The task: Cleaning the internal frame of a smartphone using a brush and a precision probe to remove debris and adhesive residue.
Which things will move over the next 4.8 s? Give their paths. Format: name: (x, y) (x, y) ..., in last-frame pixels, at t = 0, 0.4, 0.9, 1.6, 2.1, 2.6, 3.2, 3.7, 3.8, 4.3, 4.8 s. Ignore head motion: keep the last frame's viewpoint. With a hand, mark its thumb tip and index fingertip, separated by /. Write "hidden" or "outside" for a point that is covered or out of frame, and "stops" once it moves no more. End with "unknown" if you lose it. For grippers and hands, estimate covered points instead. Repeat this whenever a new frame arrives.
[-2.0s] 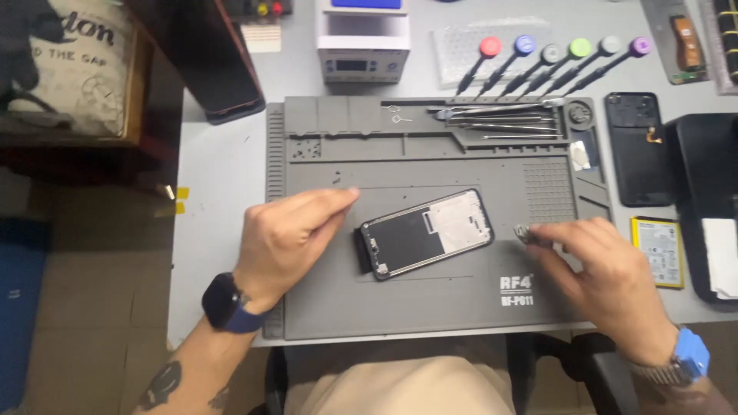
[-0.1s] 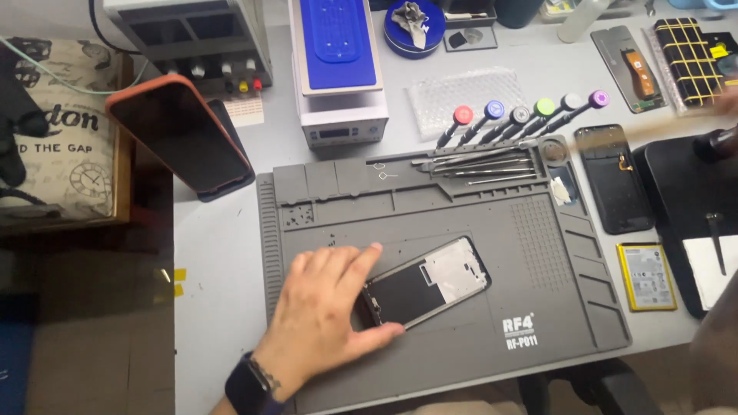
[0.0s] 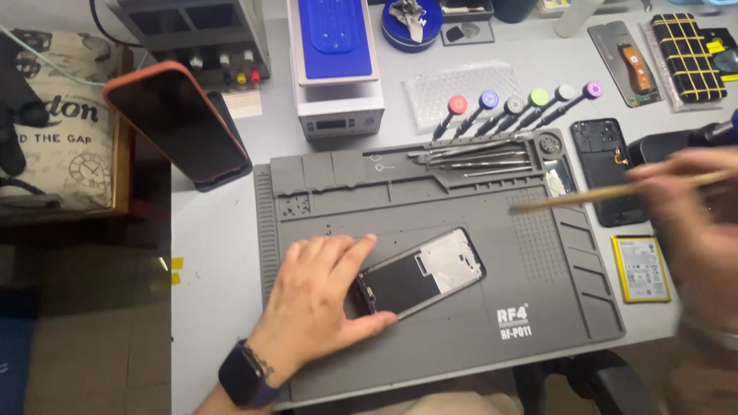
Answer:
black and silver smartphone frame: (421, 276) (419, 274) (397, 254) (397, 246) (417, 220) (390, 219) (391, 224) (387, 222) stops
bamboo toothbrush: (617, 193) (516, 243) (513, 244) (528, 231) (498, 244) (457, 220) (441, 182) (445, 179) (436, 224) (462, 202) (490, 171)
left hand: (393, 318)/(370, 239) (383, 333)/(359, 272) (386, 321)/(389, 225) (391, 307)/(391, 212) (428, 247)/(417, 149) (360, 147)/(428, 134) (354, 155)/(428, 151) (351, 155)/(420, 147) (355, 155)/(423, 149) (349, 149)/(419, 151) (346, 149)/(418, 149)
right hand: (648, 172)/(658, 164) (506, 259)/(495, 242) (489, 239)/(489, 212) (512, 245)/(512, 226) (502, 253)/(476, 231) (482, 234)/(482, 218) (468, 189)/(459, 179) (470, 187)/(461, 177) (454, 223)/(446, 216) (489, 210)/(479, 197) (516, 185)/(513, 167)

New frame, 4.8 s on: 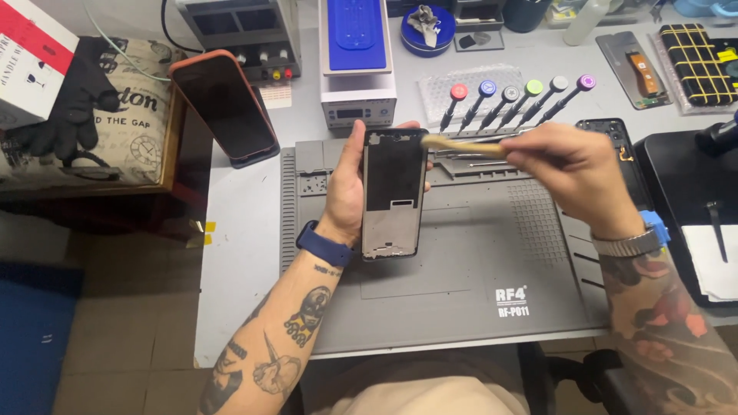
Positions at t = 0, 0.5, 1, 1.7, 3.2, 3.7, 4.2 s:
bamboo toothbrush: (484, 148) (429, 198) (450, 206) (436, 190) (468, 139) (433, 152) (431, 146)
left hand: (358, 123)/(420, 127) (354, 123)/(415, 119) (345, 123)/(407, 120) (358, 129)/(415, 128) stops
right hand: (508, 161)/(505, 144) (446, 202)/(437, 194) (471, 207)/(462, 202) (456, 189)/(450, 182) (491, 141)/(487, 133) (457, 153)/(454, 144) (454, 148)/(454, 140)

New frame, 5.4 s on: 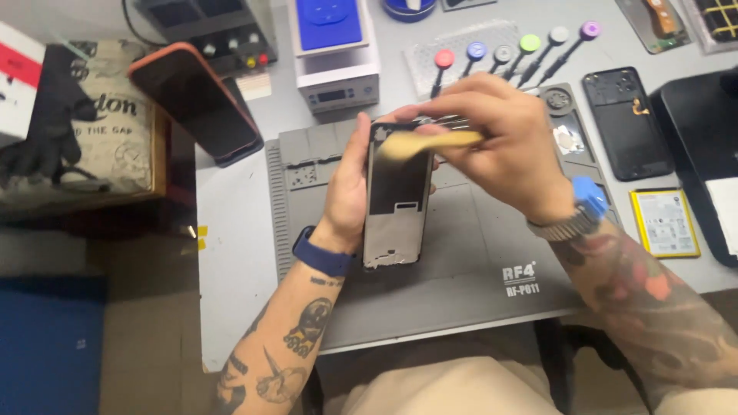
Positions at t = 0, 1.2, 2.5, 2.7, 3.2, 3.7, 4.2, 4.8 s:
black and silver smartphone frame: (398, 196) (418, 201) (430, 211) (426, 218) (426, 224) (428, 228) (430, 234) (426, 228)
bamboo toothbrush: (444, 141) (448, 136) (452, 144) (471, 112) (465, 110) (468, 105) (460, 117) (470, 107)
left hand: (363, 116)/(418, 113) (386, 146)/(371, 166) (384, 160)/(381, 168) (381, 148)/(384, 148) (396, 164)/(389, 163) (397, 153)/(392, 184) (397, 157)/(389, 185) (372, 154)/(338, 177)
right hand: (421, 127)/(418, 108) (428, 139)/(436, 141) (431, 147)/(438, 146) (437, 139)/(443, 148) (432, 145)/(440, 157) (436, 148)/(446, 160) (431, 155)/(445, 171) (434, 147)/(441, 157)

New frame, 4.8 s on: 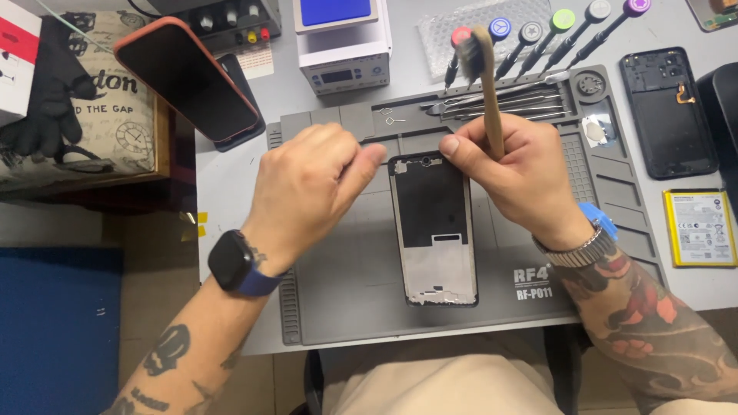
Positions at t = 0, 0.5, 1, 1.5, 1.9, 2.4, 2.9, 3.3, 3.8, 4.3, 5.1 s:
bamboo toothbrush: (490, 97) (495, 134) (481, 162) (470, 172) (470, 187) (470, 191) (469, 195) (468, 195) (514, 120) (533, 161) (493, 240)
left hand: (377, 149)/(340, 173) (395, 155)/(371, 179) (391, 152)/(369, 185) (387, 158)/(370, 183) (403, 158)/(370, 182) (392, 155)/(372, 181) (383, 160)/(370, 185) (383, 163)/(367, 183) (355, 138)/(363, 168) (407, 172)/(411, 158) (401, 174)/(412, 171)
right hand: (447, 141)/(455, 152) (447, 146)/(464, 159) (452, 149)/(449, 150) (443, 151)/(450, 156) (441, 155)/(451, 159) (440, 153)/(452, 158) (442, 154)/(454, 160) (440, 154)/(452, 159) (451, 139)/(455, 146) (455, 148)/(459, 156) (446, 174)/(457, 173)

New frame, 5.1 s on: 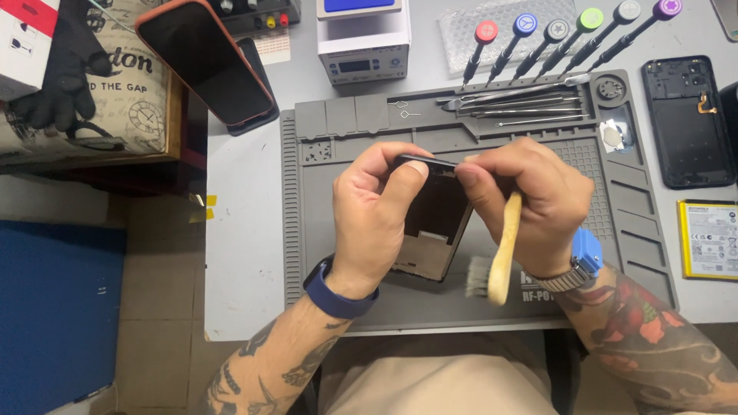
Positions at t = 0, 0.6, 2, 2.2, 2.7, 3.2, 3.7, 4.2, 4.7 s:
black and silver smartphone frame: (434, 220) (436, 219) (424, 218) (402, 200) (388, 195) (396, 196) (397, 197) (400, 199) (398, 207)
bamboo toothbrush: (507, 236) (509, 230) (472, 110) (469, 105) (431, 192) (431, 192) (423, 197) (409, 221) (413, 240)
left hand: (418, 165)/(428, 163) (416, 169)/(431, 161) (387, 148)/(463, 160) (354, 152)/(413, 126) (333, 198)/(367, 145) (343, 205)/(373, 150) (342, 206)/(379, 153) (346, 207)/(388, 153) (326, 179)/(414, 152)
right hand: (464, 167)/(475, 166) (466, 158)/(478, 165) (452, 133)/(456, 137) (498, 144)/(489, 125) (453, 235)/(453, 204) (452, 236)/(452, 203) (442, 242)/(444, 210) (434, 262)/(429, 231) (458, 266)/(439, 240)

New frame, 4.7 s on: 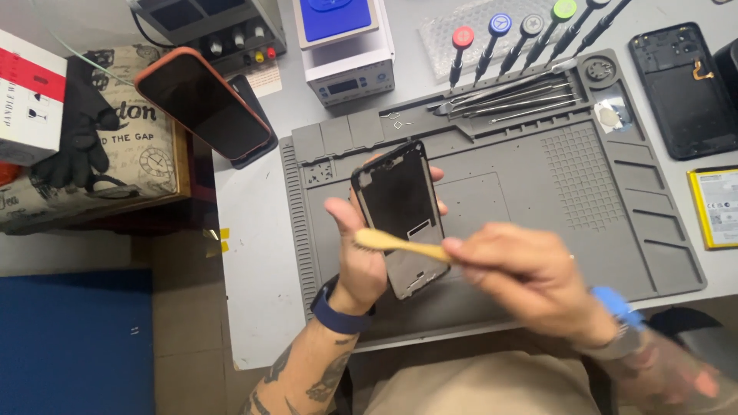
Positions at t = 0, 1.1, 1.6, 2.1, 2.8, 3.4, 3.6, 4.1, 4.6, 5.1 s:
black and silver smartphone frame: (401, 219) (402, 222) (406, 216) (398, 208) (370, 207) (345, 205) (356, 206) (348, 206) (309, 220) (320, 229)
bamboo toothbrush: (421, 249) (476, 163) (479, 212) (438, 227) (446, 250) (469, 216) (451, 239) (447, 243) (501, 179) (504, 229)
left hand: (328, 202)/(409, 163) (353, 177)/(421, 163) (356, 174)/(423, 159) (347, 167)/(417, 155) (300, 184)/(398, 163) (272, 194)/(361, 158) (283, 194)/(381, 164) (275, 196)/(370, 165) (235, 210)/(320, 173) (243, 226)/(347, 180)
right hand: (468, 269)/(446, 246) (521, 173)/(502, 154) (530, 211)/(499, 197) (484, 226)/(458, 214) (479, 254)/(461, 235) (497, 215)/(487, 199) (476, 233)/(468, 220) (472, 235)/(462, 222) (525, 178)/(524, 163) (528, 219)/(520, 208)

